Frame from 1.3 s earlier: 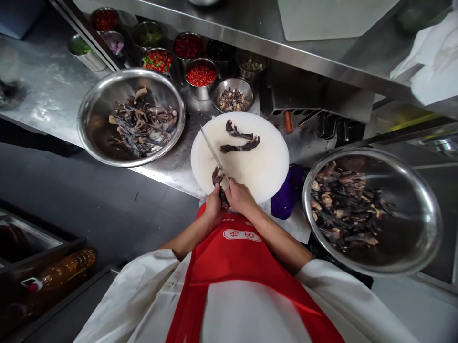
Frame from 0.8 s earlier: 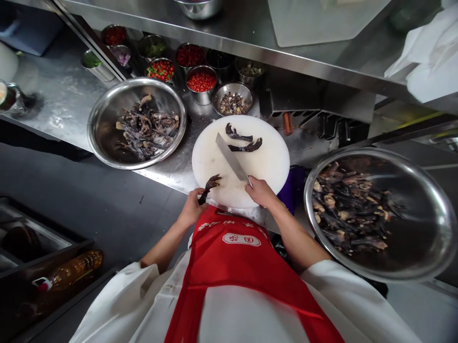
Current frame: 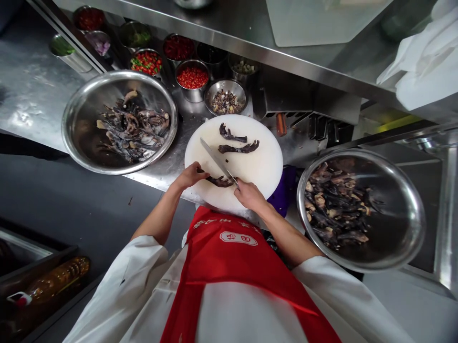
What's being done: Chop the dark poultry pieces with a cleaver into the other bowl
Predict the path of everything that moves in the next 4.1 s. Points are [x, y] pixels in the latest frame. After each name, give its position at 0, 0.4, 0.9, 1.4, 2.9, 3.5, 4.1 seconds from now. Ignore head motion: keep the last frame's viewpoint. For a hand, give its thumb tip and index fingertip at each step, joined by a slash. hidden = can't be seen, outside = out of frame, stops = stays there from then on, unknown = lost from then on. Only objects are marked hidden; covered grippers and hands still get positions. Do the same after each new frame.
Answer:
steel cleaver: [218, 162] [223, 155] [212, 148] [210, 152] [202, 156] [202, 154] [206, 156]
dark poultry foot: [216, 180] [208, 174] [212, 175] [212, 177] [216, 169] [218, 168] hidden
left hand: [209, 175]/[201, 172] [194, 166]/[191, 169] [199, 160]/[193, 159] [198, 160]/[193, 160] [209, 187]/[208, 183] [209, 182]/[208, 183] [212, 189]/[211, 186]
right hand: [238, 188]/[235, 187] [237, 185]/[235, 184] [222, 179]/[221, 178] [223, 182]/[222, 179] [217, 185]/[216, 184] [218, 185]/[217, 183] [220, 186]/[220, 184]

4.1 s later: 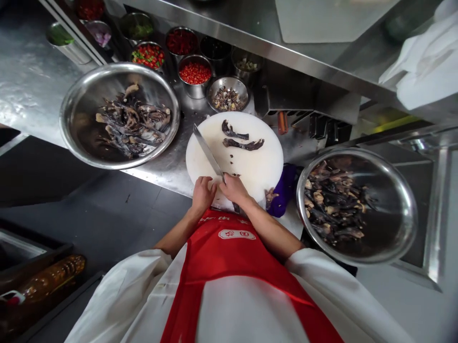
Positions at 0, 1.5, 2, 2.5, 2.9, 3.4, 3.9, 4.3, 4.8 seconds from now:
steel cleaver: [208, 152] [308, 327] [247, 273] [298, 313] [436, 338] [378, 220] [317, 194] [252, 177] [240, 166]
dark poultry foot: hidden [326, 271] [327, 278] [327, 284] hidden hidden hidden hidden hidden
long dark poultry foot: [243, 145] [243, 145] [243, 145] [243, 145] [243, 145] [243, 145] [248, 147] [225, 125] [214, 170]
left hand: [214, 185]/[213, 182] [332, 275]/[337, 274] [248, 228]/[248, 224] [334, 287]/[334, 278] [321, 249]/[309, 227] [287, 218]/[292, 204] [235, 149]/[236, 142] [217, 131]/[212, 135] [208, 188]/[209, 174]
right hand: [222, 182]/[221, 180] [280, 318]/[276, 321] [239, 271]/[235, 270] [280, 318]/[269, 318] [353, 323]/[344, 323] [346, 255]/[341, 256] [315, 234]/[311, 235] [263, 215]/[263, 220] [247, 198]/[244, 190]

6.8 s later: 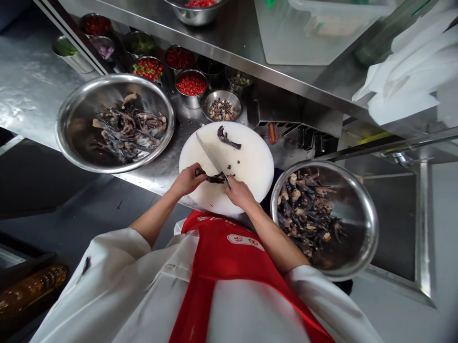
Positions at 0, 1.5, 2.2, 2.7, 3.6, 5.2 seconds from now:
steel cleaver: [212, 158] [195, 160] [227, 155] [199, 150] [199, 107] hidden
long dark poultry foot: [213, 178] [196, 183] [188, 168] [204, 163] [201, 165] hidden
curved dark poultry foot: [228, 139] [228, 139] [228, 139] [228, 139] [228, 139] [206, 135]
left hand: [206, 176]/[203, 176] [183, 168]/[179, 169] [178, 168]/[175, 162] [196, 180]/[196, 175] [198, 180]/[198, 175] [215, 153]/[213, 151]
right hand: [229, 187]/[226, 181] [208, 195]/[207, 183] [232, 190]/[230, 181] [209, 185]/[210, 175] [209, 171]/[211, 158] unknown

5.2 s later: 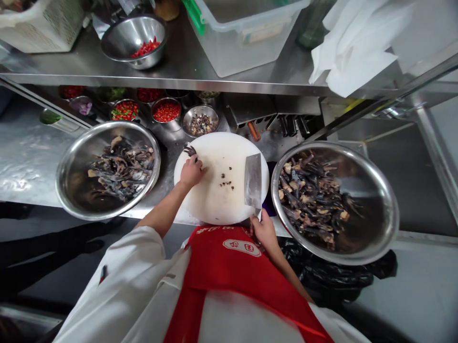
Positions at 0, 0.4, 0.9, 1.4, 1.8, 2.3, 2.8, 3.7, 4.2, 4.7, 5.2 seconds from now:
steel cleaver: hidden [219, 179] [210, 169] [207, 175] [202, 166] [199, 175] [211, 167] [201, 173] [213, 164] [194, 154] [209, 164]
curved dark poultry foot: [192, 154] [180, 181] [199, 193] [205, 193] [200, 189] [196, 192] [197, 191] [193, 192] [198, 190] stops
left hand: [206, 168]/[204, 166] [180, 187]/[178, 183] [205, 193]/[205, 187] [209, 191]/[210, 184] [204, 188]/[204, 181] [196, 185]/[194, 179] [192, 184]/[188, 179] [190, 184]/[188, 179] [193, 185]/[193, 182] stops

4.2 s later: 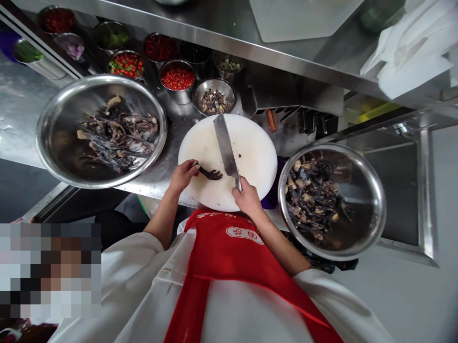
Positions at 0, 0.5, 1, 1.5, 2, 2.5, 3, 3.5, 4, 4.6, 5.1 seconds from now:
steel cleaver: [225, 147] [208, 132] [220, 147] [230, 154] [200, 150] [203, 105] [206, 86] [201, 141] [201, 149] [250, 81] [204, 140]
curved dark poultry foot: [209, 172] [211, 174] [210, 177] [202, 155] [213, 166] [209, 170] [211, 167] [211, 163] [210, 159] stops
left hand: [200, 166]/[199, 163] [202, 164]/[199, 162] [201, 167]/[198, 165] [193, 162]/[189, 156] [208, 181]/[206, 176] [209, 183]/[207, 178] [207, 182]/[206, 178] [210, 180]/[211, 177] [209, 179]/[209, 176] [204, 178]/[204, 175] [207, 173]/[208, 171]
right hand: [235, 187]/[233, 180] [224, 181]/[222, 169] [232, 181]/[228, 175] [240, 189]/[236, 184] [218, 187]/[215, 174] [218, 183]/[216, 169] [220, 177]/[218, 161] [221, 178]/[217, 168] [222, 181]/[219, 175] [220, 172]/[216, 160] [223, 176]/[218, 166]

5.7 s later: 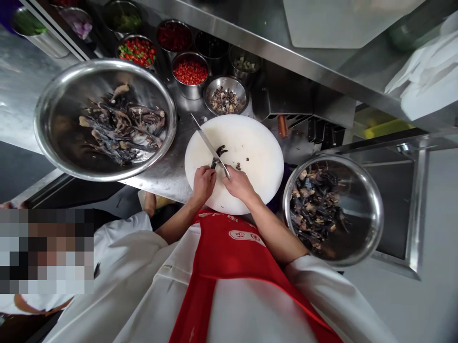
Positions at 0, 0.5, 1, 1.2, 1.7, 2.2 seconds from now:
steel cleaver: [208, 143] [209, 147] [252, 138] [270, 166] [270, 187] hidden
curved dark poultry foot: [218, 156] [222, 163] [227, 165] [231, 163] [268, 157] hidden
left hand: [216, 174]/[216, 173] [214, 175]/[215, 174] [215, 170]/[221, 167] [227, 163]/[230, 151] [269, 162]/[271, 147] [253, 176]/[251, 164]
right hand: [226, 178]/[222, 169] [225, 179]/[222, 172] [250, 190]/[248, 182] [263, 205]/[261, 202] [261, 219]/[260, 211] unknown

